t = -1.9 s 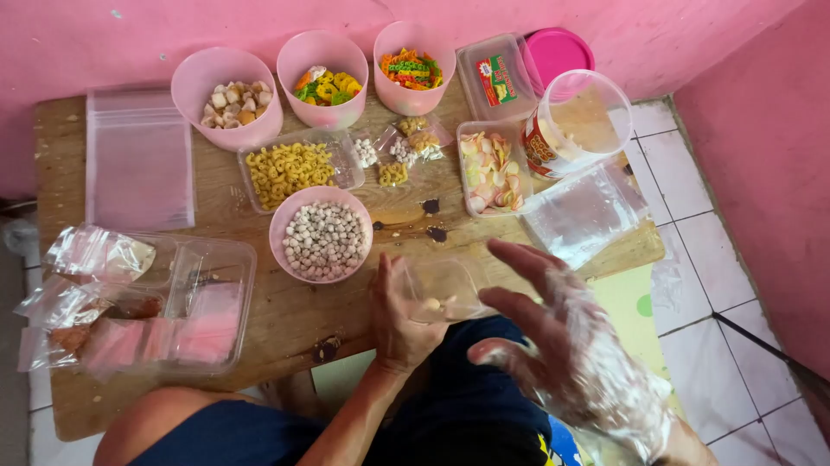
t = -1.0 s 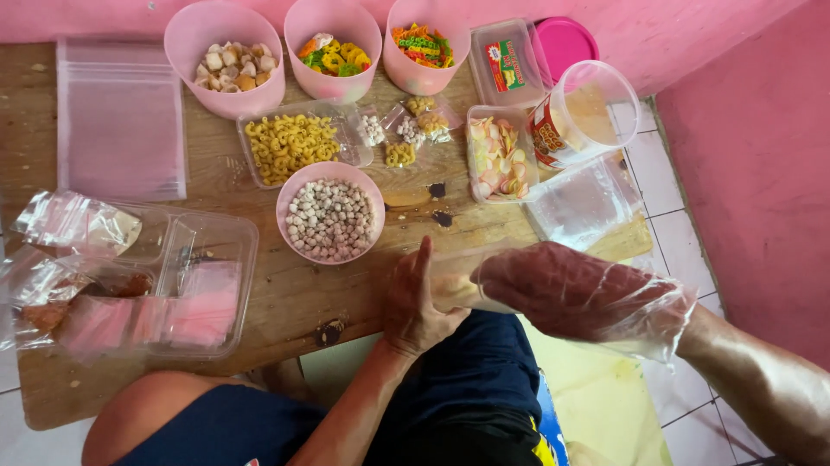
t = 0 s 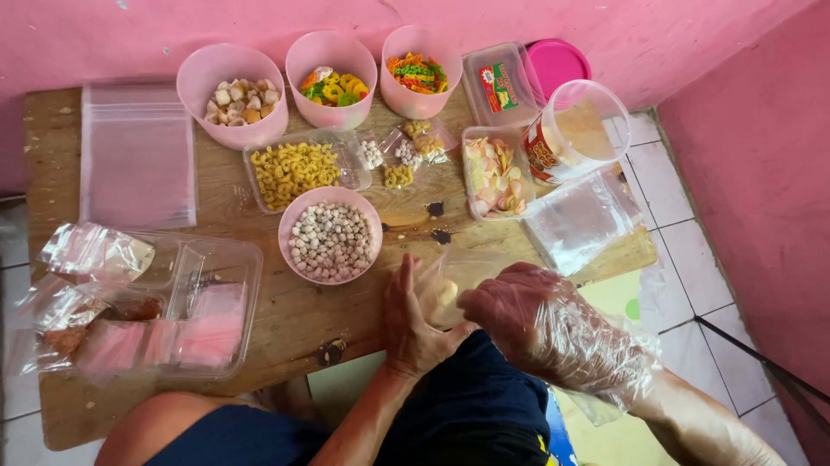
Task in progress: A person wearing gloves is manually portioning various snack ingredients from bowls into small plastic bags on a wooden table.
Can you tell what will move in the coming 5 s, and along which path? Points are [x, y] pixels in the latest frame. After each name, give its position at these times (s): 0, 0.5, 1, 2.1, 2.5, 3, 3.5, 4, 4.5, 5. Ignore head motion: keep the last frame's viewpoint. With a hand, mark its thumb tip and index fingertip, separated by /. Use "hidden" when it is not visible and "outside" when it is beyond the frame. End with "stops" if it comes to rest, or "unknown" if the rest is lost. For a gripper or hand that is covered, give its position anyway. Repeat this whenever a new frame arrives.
clear plastic zip pouch: [456, 287] [447, 281] [461, 284] [422, 268] [431, 277] [419, 271] [407, 280] [408, 266] stops
pink bowl of beige and brown snack pieces: [233, 97] [233, 97] [233, 97] [233, 97] [235, 96] [230, 95] [233, 94] [232, 92] [221, 89] outside
left hand: [479, 318]/[405, 257] [469, 310]/[399, 258] [473, 325]/[385, 269] [312, 172]/[261, 110] [210, 130]/[189, 92] [195, 129]/[184, 85] [223, 145]/[221, 120] [235, 143]/[219, 119] [237, 136]/[217, 125] [249, 83]/[185, 56]
right hand: [481, 300]/[458, 308] [457, 319]/[463, 277] [519, 332]/[465, 259] [410, 306]/[433, 267] [411, 295]/[417, 255] [430, 282]/[425, 265] [397, 257]/[417, 225] [418, 248]/[413, 242] [421, 239]/[410, 233] [516, 241]/[503, 223]

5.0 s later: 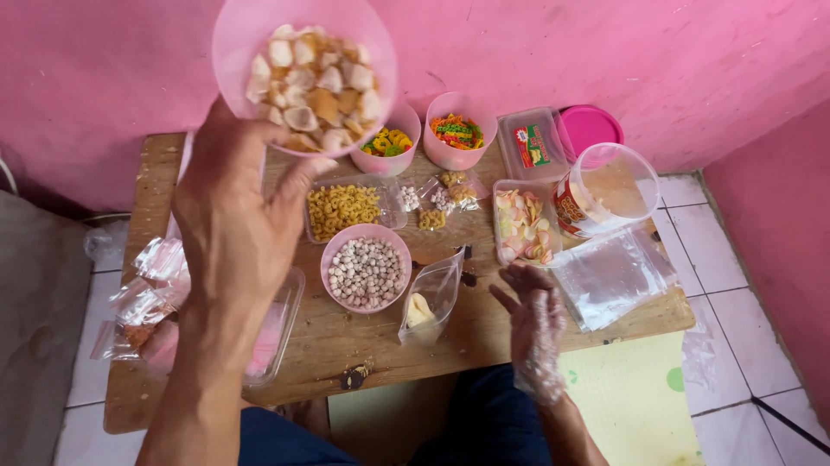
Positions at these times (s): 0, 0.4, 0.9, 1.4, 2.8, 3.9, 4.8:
clear plastic zip pouch: [431, 300] [431, 300] [431, 300] [431, 300] [480, 422] [481, 419] [484, 405]
pink bowl of beige and brown snack pieces: [306, 71] [612, 391] [535, 353] [511, 311] stops
left hand: [318, 145]/[277, 126] [572, 418]/[563, 425] [488, 409]/[422, 390] [435, 364]/[399, 341] [489, 444]/[453, 373] [472, 439]/[450, 377] [473, 443]/[449, 382]
right hand: [537, 290]/[526, 272] outside/[697, 341] [572, 341]/[565, 322] [507, 334]/[523, 282] [510, 314]/[505, 289] [500, 324]/[504, 321] [513, 297]/[487, 287]

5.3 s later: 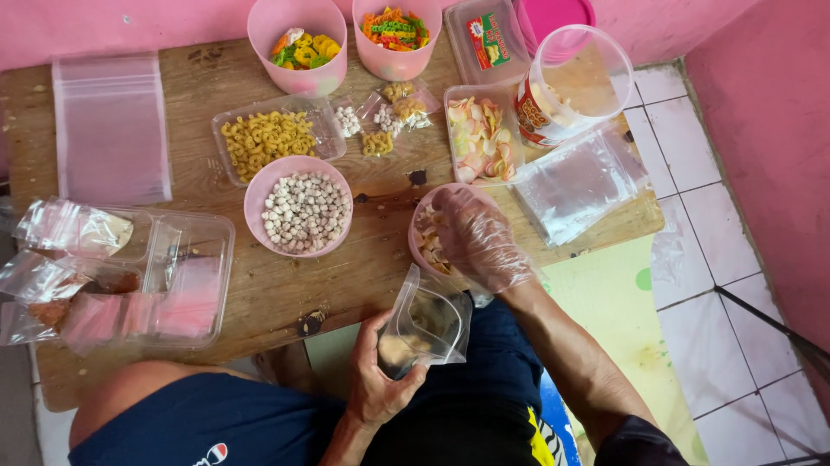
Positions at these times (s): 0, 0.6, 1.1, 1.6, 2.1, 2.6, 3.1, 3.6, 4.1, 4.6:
right hand: [442, 219]/[435, 208] [478, 316]/[478, 289] [476, 232]/[477, 222] [441, 241]/[440, 235] [441, 259]/[454, 257] [453, 233]/[458, 257] [443, 248]/[443, 244] [445, 247]/[446, 237] [447, 259]/[444, 238] [441, 244]/[438, 234]

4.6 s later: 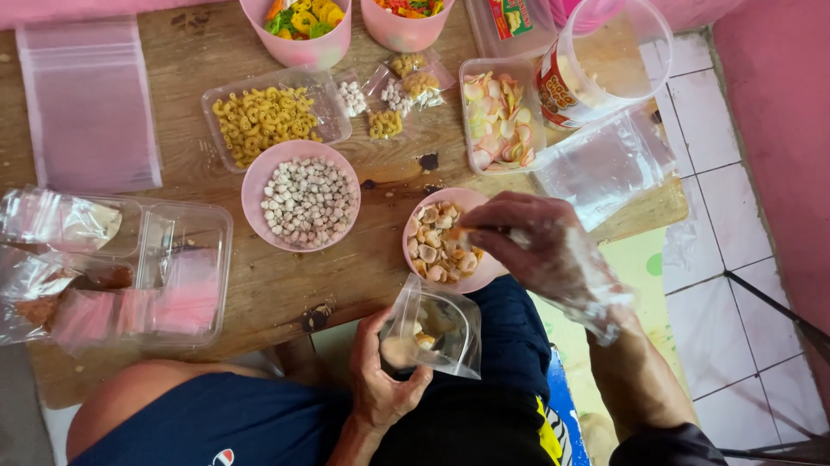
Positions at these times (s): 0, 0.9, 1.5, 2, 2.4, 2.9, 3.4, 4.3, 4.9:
clear plastic zip pouch: [431, 330] [425, 323] [428, 322] [425, 324] [419, 330] [391, 343] [391, 335] [364, 337] [366, 328]
pink bowl of beige and brown snack pieces: [450, 238] [450, 238] [450, 238] [450, 238] [461, 232] outside [190, 17] stops
pink bowl of yellow and green ring crackers: [297, 21] [297, 21] [297, 21] [297, 21] [297, 21] [297, 21] [297, 21] outside [418, 136]
left hand: [424, 359]/[390, 309] [425, 359]/[389, 309] [430, 359]/[389, 310] [428, 358]/[389, 310] [419, 370]/[378, 318] [402, 363]/[352, 322] [383, 378]/[347, 317] [388, 341]/[304, 308] [399, 328]/[313, 302]
right hand: [461, 244]/[457, 232] [452, 237]/[438, 217] [441, 236]/[425, 214] [472, 302]/[455, 258] [485, 293]/[491, 290] [191, 68]/[210, 74] [193, 59]/[192, 18] [327, 33]/[320, 48] [454, 194]/[455, 194]

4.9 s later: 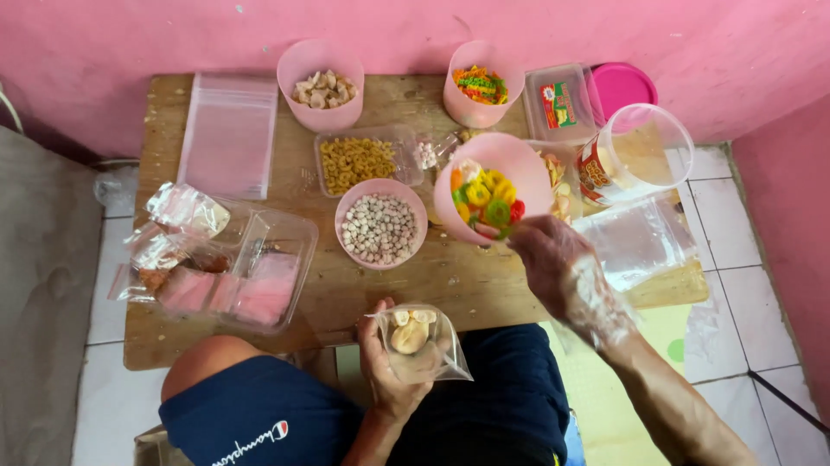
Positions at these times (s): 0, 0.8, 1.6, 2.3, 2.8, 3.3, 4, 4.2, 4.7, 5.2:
clear plastic zip pouch: [419, 342] [420, 319] [445, 309] [440, 295] [440, 293] [434, 292] [433, 292] [439, 292] [435, 294] [432, 305]
pink bowl of yellow and green ring crackers: [493, 189] [499, 266] stops
left hand: [446, 347]/[379, 311] [465, 327]/[386, 296] [458, 320]/[393, 287] [454, 324]/[391, 283] [453, 328]/[390, 284] [451, 324]/[387, 283] [453, 325]/[388, 282] [456, 325]/[391, 282] [454, 324]/[390, 283] [455, 327]/[389, 291]
right hand: [512, 238]/[513, 238] [514, 294]/[516, 274] [507, 263]/[492, 251] [488, 242]/[478, 242] [490, 235]/[481, 246] [507, 239]/[507, 234] [482, 243]/[464, 254] [479, 257]/[465, 252] [514, 251]/[505, 235] [507, 310]/[507, 284]

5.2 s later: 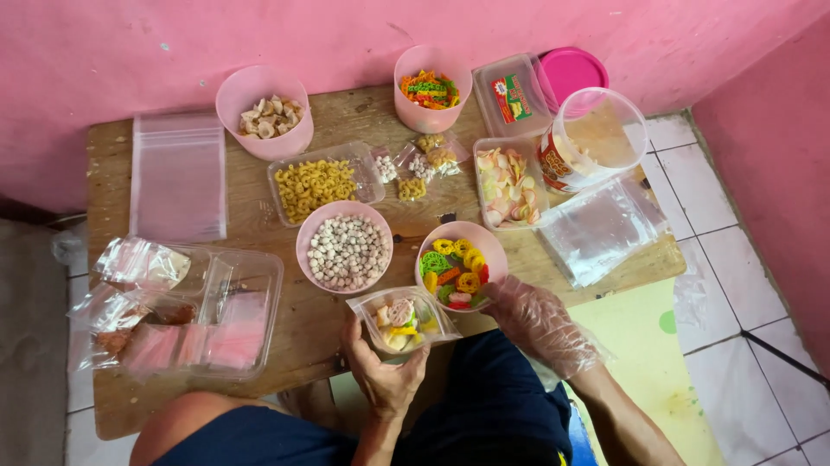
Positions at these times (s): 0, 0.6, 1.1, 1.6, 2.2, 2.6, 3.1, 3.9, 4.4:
clear plastic zip pouch: [402, 321] [399, 313] [403, 314] [399, 311] [390, 323] [414, 332] [459, 389] [428, 421] [443, 397]
pink bowl of yellow and green ring crackers: [462, 265] [358, 71] [346, 99] [351, 105] stops
pink bowl of multicolored spiral crackers: [432, 89] [432, 89] [432, 89] [433, 75] [475, 275] [472, 287] [474, 291] [474, 291] [444, 297]
left hand: [428, 340]/[356, 314] [422, 329]/[352, 309] [427, 331]/[351, 306] [425, 327]/[353, 306] [426, 337]/[355, 320] [427, 360]/[363, 333] [460, 405]/[398, 355] [393, 368]/[423, 381] [396, 362]/[429, 368]
right hand: [480, 314]/[477, 287] [375, 112]/[384, 132] [365, 123]/[375, 104] [436, 114]/[443, 126] [492, 321]/[488, 317] [488, 334]/[481, 308] [512, 422]/[505, 416] [490, 397]/[475, 359] [467, 300]/[476, 286]

